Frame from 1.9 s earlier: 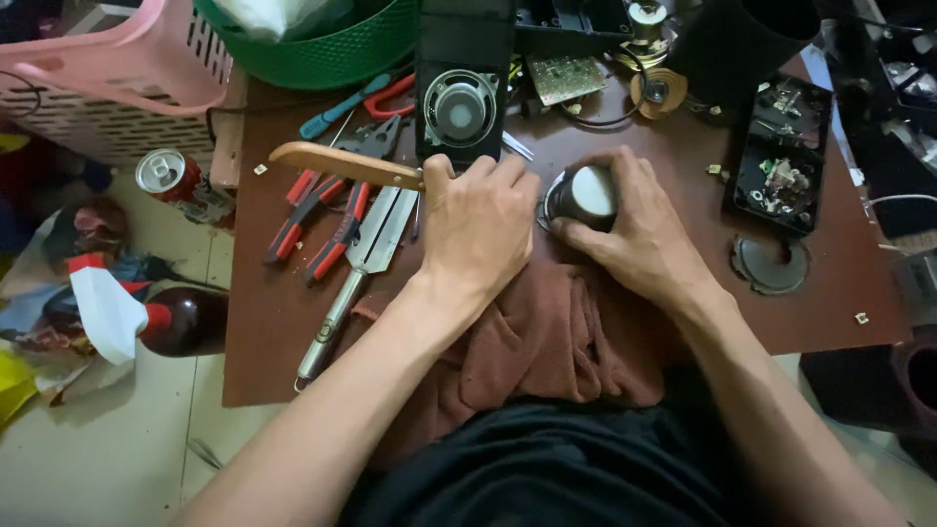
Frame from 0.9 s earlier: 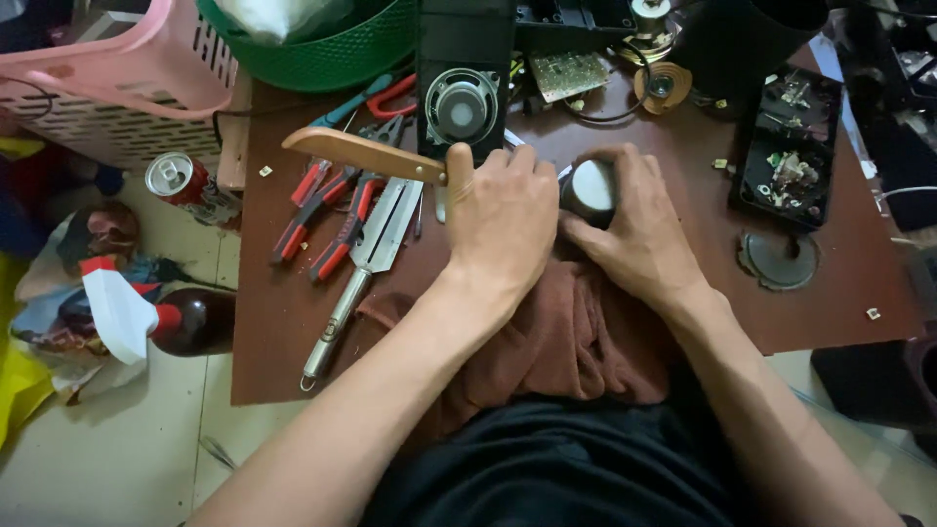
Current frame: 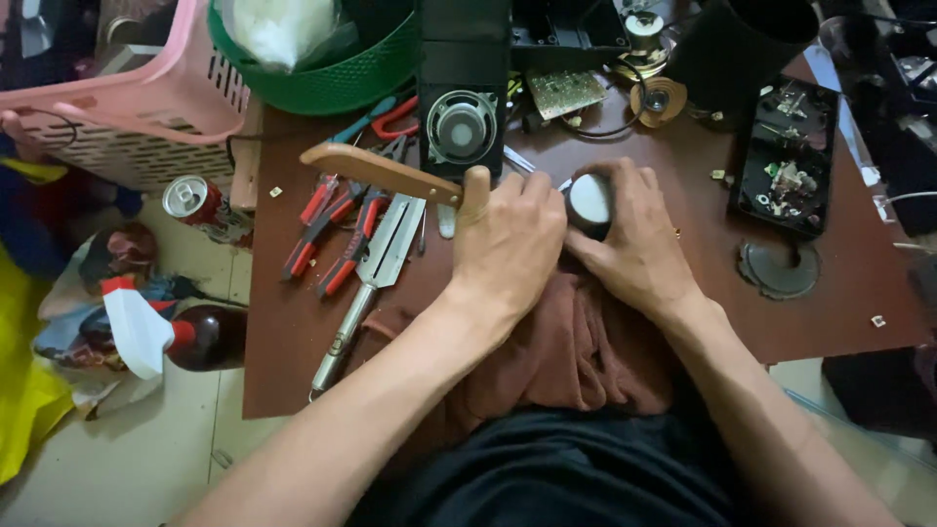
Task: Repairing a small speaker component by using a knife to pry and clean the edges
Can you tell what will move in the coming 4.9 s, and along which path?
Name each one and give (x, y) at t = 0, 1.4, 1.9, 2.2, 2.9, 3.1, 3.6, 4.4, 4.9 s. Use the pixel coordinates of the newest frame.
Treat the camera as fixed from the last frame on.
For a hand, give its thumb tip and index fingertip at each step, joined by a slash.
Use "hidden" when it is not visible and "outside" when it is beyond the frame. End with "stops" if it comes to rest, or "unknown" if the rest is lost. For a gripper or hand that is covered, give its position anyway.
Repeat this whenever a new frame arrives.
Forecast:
wooden-handled knife: (436, 189) (444, 323) (424, 237) (439, 247) (442, 223) (455, 220) (453, 216) (448, 230) (470, 235)
small speaker driver with silver magnet: (589, 203) (568, 217) (574, 215) (580, 212) (573, 216) stops
left hand: (542, 216)/(545, 217) (501, 270)/(519, 247) (528, 242)/(542, 213) (511, 219)/(519, 206) (513, 212)/(508, 208) (521, 214)/(512, 210) (522, 204)/(515, 204) (525, 214)/(513, 208) (532, 216)/(525, 215)
right hand: (566, 232)/(585, 179) (547, 227)/(537, 229) (562, 225)/(562, 217) (545, 240)/(581, 166) (540, 238)/(583, 177) stops

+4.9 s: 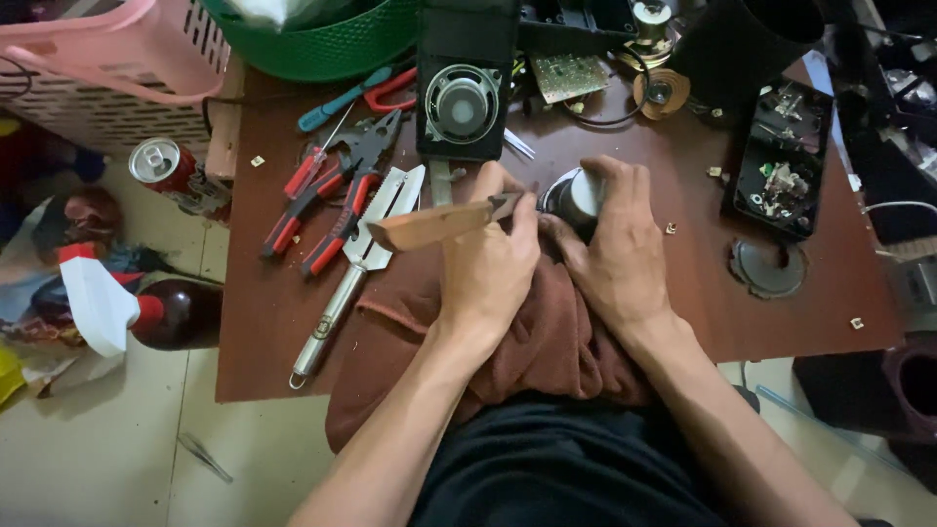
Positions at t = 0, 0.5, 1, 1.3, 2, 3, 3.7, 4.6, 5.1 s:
wooden-handled knife: (468, 217) (466, 207) (466, 186) (469, 199) (464, 168) (455, 185) (455, 156) (434, 214) (480, 246)
small speaker driver with silver magnet: (572, 199) (575, 199) (575, 201) (576, 199) (575, 199) (575, 199) (578, 200) (615, 195) (616, 215)
left hand: (533, 201)/(527, 199) (530, 198)/(525, 198) (534, 189)/(527, 187) (537, 199)/(535, 193) (527, 179)/(522, 178) (531, 198)/(522, 195) (526, 180)/(518, 177) (547, 173)/(544, 166) (583, 191)/(584, 166)
right hand: (542, 222)/(587, 161) (547, 222)/(588, 163) (546, 220)/(588, 161) (547, 220)/(588, 160) (550, 224)/(583, 163) (548, 226)/(580, 163) (555, 228)/(577, 166) (561, 209)/(643, 168) (575, 216)/(657, 160)

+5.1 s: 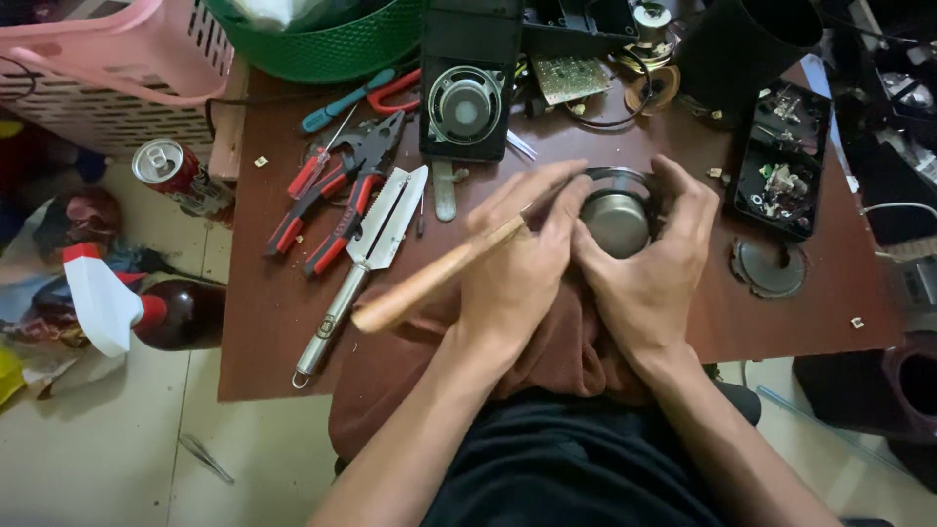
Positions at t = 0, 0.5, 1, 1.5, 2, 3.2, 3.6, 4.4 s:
wooden-handled knife: (483, 244) (503, 239) (510, 180) (488, 164) (517, 180) (502, 226) (524, 233) (494, 184)
left hand: (586, 189)/(587, 164) (578, 200)/(571, 175) (593, 171)/(593, 175) (578, 184)/(582, 193) (614, 181)/(604, 179) (603, 184)/(598, 189) (612, 195)/(603, 195) (610, 188)/(597, 186)
right hand: (578, 215)/(659, 159) (584, 231)/(640, 185) (571, 233)/(621, 203) (567, 237)/(620, 218) (577, 237)/(620, 223) (583, 237)/(614, 227) (587, 230)/(618, 223) (579, 235)/(614, 223)

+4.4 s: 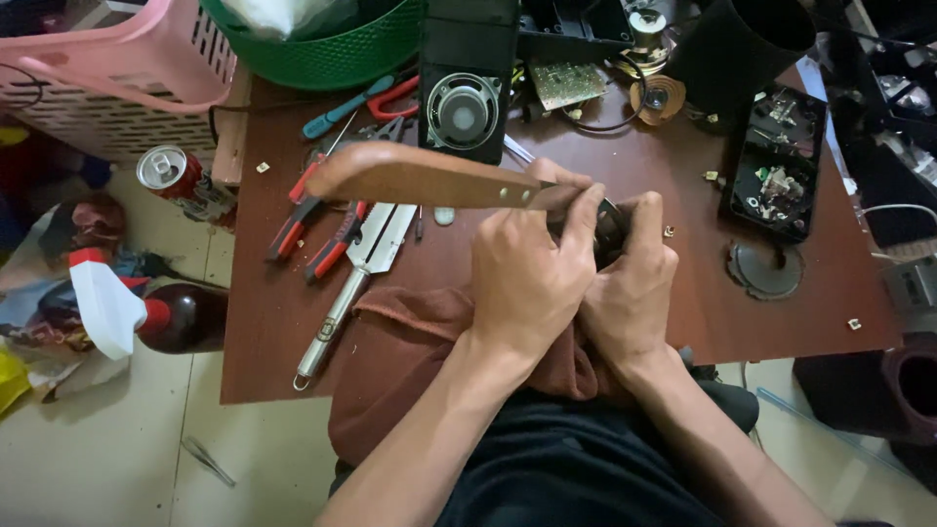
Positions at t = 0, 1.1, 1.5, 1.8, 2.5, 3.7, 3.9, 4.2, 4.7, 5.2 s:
wooden-handled knife: (490, 187) (486, 162) (507, 156) (502, 145) (495, 133) (470, 142) (449, 152) (452, 161) (447, 131) (448, 131)
small speaker driver with silver magnet: (606, 231) (604, 230) (611, 228) (611, 225) (613, 223) (600, 215) (595, 214) (595, 216) stops
left hand: (604, 191)/(591, 189) (597, 170)/(574, 206) (602, 181)/(592, 190) (592, 173)/(587, 184) (601, 170)/(594, 180) (577, 156)/(571, 165) (572, 159)/(562, 166) (589, 175)/(571, 165) (589, 170)/(569, 167) (590, 177)/(568, 173)
right hand: (576, 237)/(610, 226) (573, 241)/(610, 227) (567, 241)/(614, 223) (565, 243)/(615, 223) (566, 242)/(616, 220) (561, 234)/(613, 210) (550, 237)/(604, 210) (560, 230)/(605, 207) (556, 236)/(607, 194) (563, 236)/(604, 212)

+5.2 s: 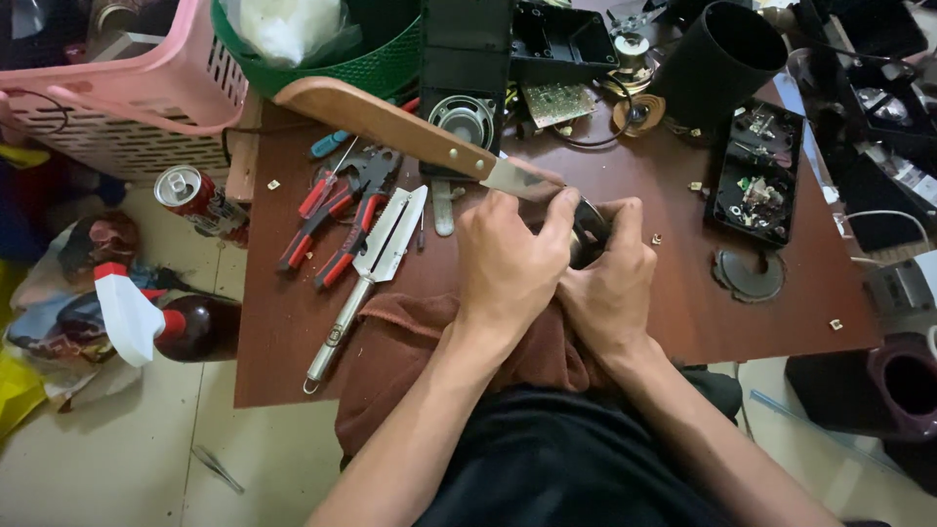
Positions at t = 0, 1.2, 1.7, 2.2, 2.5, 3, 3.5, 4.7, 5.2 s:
wooden-handled knife: (447, 151) (477, 142) (462, 147) (435, 157) (438, 159) (484, 308) (385, 234) (367, 193) (367, 195)
small speaker driver with silver magnet: (586, 233) (591, 227) (591, 227) (586, 215) (573, 209) (556, 205) (543, 208) (521, 211) (517, 218)
left hand: (577, 190)/(557, 186) (570, 180)/(558, 189) (581, 173)/(560, 175) (554, 172)/(547, 173) (516, 200)/(525, 197) (469, 228)/(513, 196) (501, 182)/(513, 196) (475, 219)/(471, 221) (476, 216)/(474, 216)
right hand: (555, 245)/(593, 222) (547, 244)/(599, 217) (560, 238)/(597, 219) (567, 231)/(629, 193) (564, 232)/(574, 168) (557, 203)/(557, 148) (556, 193)/(528, 153) (503, 189)/(498, 185) (528, 147)/(508, 181)

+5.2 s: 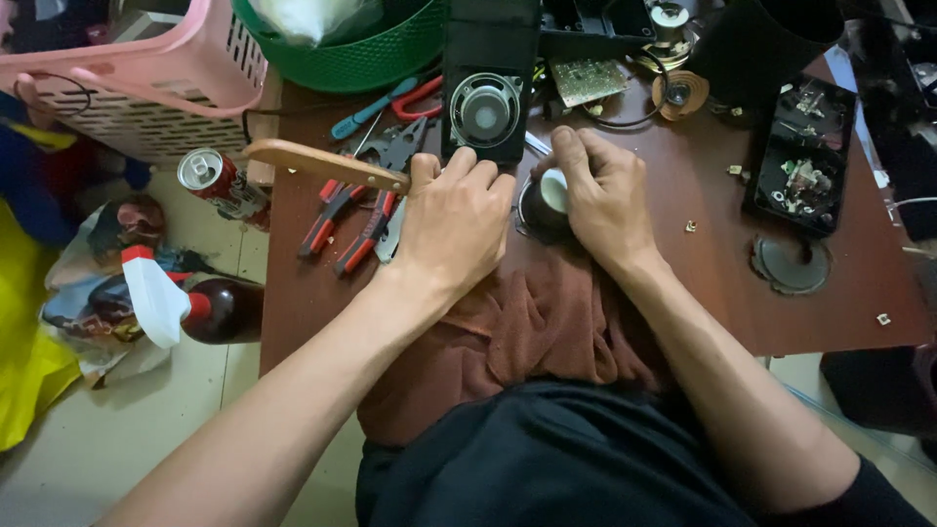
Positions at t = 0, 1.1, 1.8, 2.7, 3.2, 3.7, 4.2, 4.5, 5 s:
left hand: (501, 202)/(499, 202) (505, 213)/(509, 208) (501, 213)/(503, 207) (505, 211)/(511, 208) (499, 218)/(507, 218) (512, 215)/(518, 217) (499, 216)/(503, 214) (506, 205)/(514, 209) (503, 209)/(511, 210)

